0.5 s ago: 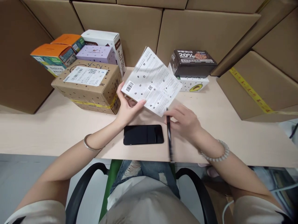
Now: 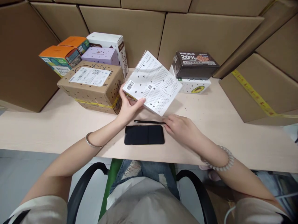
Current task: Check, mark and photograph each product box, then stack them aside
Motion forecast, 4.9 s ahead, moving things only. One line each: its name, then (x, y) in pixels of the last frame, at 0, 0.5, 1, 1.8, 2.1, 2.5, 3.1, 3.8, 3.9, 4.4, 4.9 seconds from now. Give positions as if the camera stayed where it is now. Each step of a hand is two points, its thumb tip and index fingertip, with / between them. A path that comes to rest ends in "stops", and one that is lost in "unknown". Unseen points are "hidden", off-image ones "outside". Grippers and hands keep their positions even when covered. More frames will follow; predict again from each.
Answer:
white avocado-print box: (152, 84) (148, 80) (148, 80) (147, 81) (147, 81) (146, 80) (147, 80) (171, 61) (188, 51) (205, 45) (208, 43)
black smartphone: (144, 135) (143, 135) (155, 123) (186, 98) (185, 98) (151, 132) (148, 139) stops
left hand: (144, 99)/(129, 84) (145, 99)/(122, 78) (145, 101)/(121, 79) (146, 102)/(122, 80) (146, 102)/(123, 81) (145, 101)/(122, 79) (145, 99)/(121, 79) (152, 87)/(137, 85) (149, 88)/(140, 83) (142, 98)/(141, 95) (147, 105)/(148, 105)
right hand: (166, 122)/(166, 126) (148, 147)/(145, 126) (159, 132)/(161, 113) (171, 119)/(195, 90) (171, 120)/(195, 92) (159, 141)/(152, 120) (154, 150)/(146, 131) (168, 97)/(163, 79) (185, 86)/(183, 69) (210, 68)/(212, 46) (140, 92)/(135, 70)

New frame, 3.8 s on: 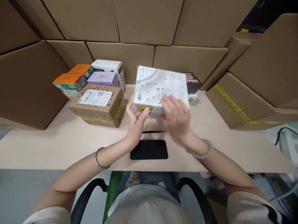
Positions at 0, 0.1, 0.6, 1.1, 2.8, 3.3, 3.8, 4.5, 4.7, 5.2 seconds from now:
white avocado-print box: (161, 89) (174, 80) (188, 70) stops
brown dotted carton with yellow tape: (97, 105) (97, 105) (97, 105) (97, 105) (155, 103) (148, 97) (153, 96) (145, 94) (145, 95) (147, 99)
left hand: (148, 107)/(135, 103) (146, 108)/(138, 101) (141, 113)/(139, 110) (145, 118)/(146, 118) (130, 103)/(133, 103) (119, 106)/(125, 99) (140, 128)/(128, 102) (124, 112)/(126, 95) (132, 120)/(124, 94) (142, 118)/(134, 101)
right hand: (162, 112)/(157, 98) (176, 102)/(172, 90) (195, 86)/(194, 70) (138, 108)/(134, 91) (158, 127)/(167, 105) (161, 125)/(170, 97) (157, 123)/(160, 106) (161, 116)/(160, 111) (161, 115)/(159, 113) (156, 127)/(162, 127)

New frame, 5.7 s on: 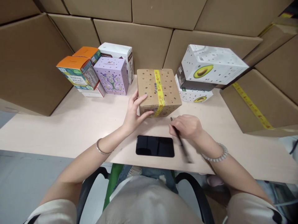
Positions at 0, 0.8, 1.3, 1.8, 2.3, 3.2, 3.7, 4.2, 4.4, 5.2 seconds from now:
black pen: (181, 141) (190, 85) (156, 135) (155, 124) stops
black smartphone: (155, 146) (155, 146) (155, 146) (155, 146) (154, 142) (178, 98) (169, 114) (152, 143) (152, 144) (154, 143)
brown dotted carton with yellow tape: (158, 91) (154, 92) (154, 93) (155, 93) (156, 93) (148, 88) (155, 86) (164, 86) (168, 81) (168, 72)
left hand: (152, 114)/(145, 96) (153, 113)/(147, 95) (150, 109)/(150, 96) (149, 107)/(150, 97) (152, 110)/(152, 97) (151, 110)/(153, 102) (150, 109)/(152, 97) (157, 101)/(156, 85) (160, 94)/(159, 79) (137, 82)/(122, 63)
right hand: (167, 124)/(171, 129) (155, 93)/(166, 99) (168, 125)/(166, 126) (155, 140)/(160, 131) (160, 149)/(152, 136) (173, 117)/(184, 85) (170, 129)/(173, 101) (157, 152)/(151, 135) (157, 152)/(150, 135) (156, 142)/(151, 134)

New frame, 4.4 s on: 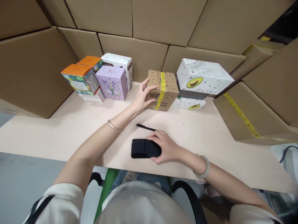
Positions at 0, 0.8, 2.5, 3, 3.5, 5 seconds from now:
black pen: (148, 128) (148, 128) (148, 128) (148, 128) (148, 128) (190, 139)
purple tea box: (112, 82) (111, 82) (158, 109) (161, 108) (156, 104) (150, 104)
left hand: (156, 101)/(156, 87) (135, 89)/(122, 72) (142, 128)/(139, 98) (145, 131)/(144, 107) (141, 113)/(149, 110) (144, 118)/(135, 98)
right hand: (152, 157)/(146, 140) (151, 147)/(147, 139) (154, 126)/(159, 108) (159, 126)/(161, 108) (166, 118)/(166, 101) (174, 124)/(172, 125)

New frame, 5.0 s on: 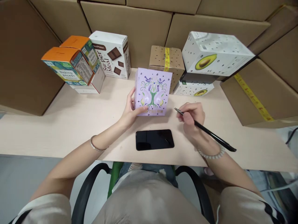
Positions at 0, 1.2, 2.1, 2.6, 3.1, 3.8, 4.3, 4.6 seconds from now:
black pen: (205, 129) (167, 139) (152, 113) stops
black smartphone: (155, 139) (155, 139) (153, 140) (166, 113) (172, 108) (168, 111) (167, 114) (149, 134)
purple tea box: (153, 92) (146, 88) (130, 81) (133, 84) (135, 84) (136, 85) (137, 85) (128, 73)
left hand: (146, 109)/(134, 86) (139, 104)/(129, 86) (129, 96)/(115, 82) (133, 99)/(117, 82) (134, 100)/(118, 82) (135, 100)/(119, 82) (135, 101)/(120, 82) (129, 91)/(114, 78)
right hand: (182, 113)/(178, 114) (169, 117)/(162, 119) (160, 149)/(153, 132) (163, 128)/(173, 103) (165, 126)/(183, 99) (163, 127)/(178, 102) (162, 128)/(174, 104) (155, 144)/(147, 123)

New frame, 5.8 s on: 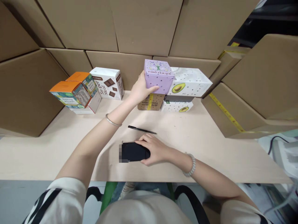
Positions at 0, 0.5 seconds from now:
left hand: (156, 89)/(148, 70) (130, 79)/(123, 71)

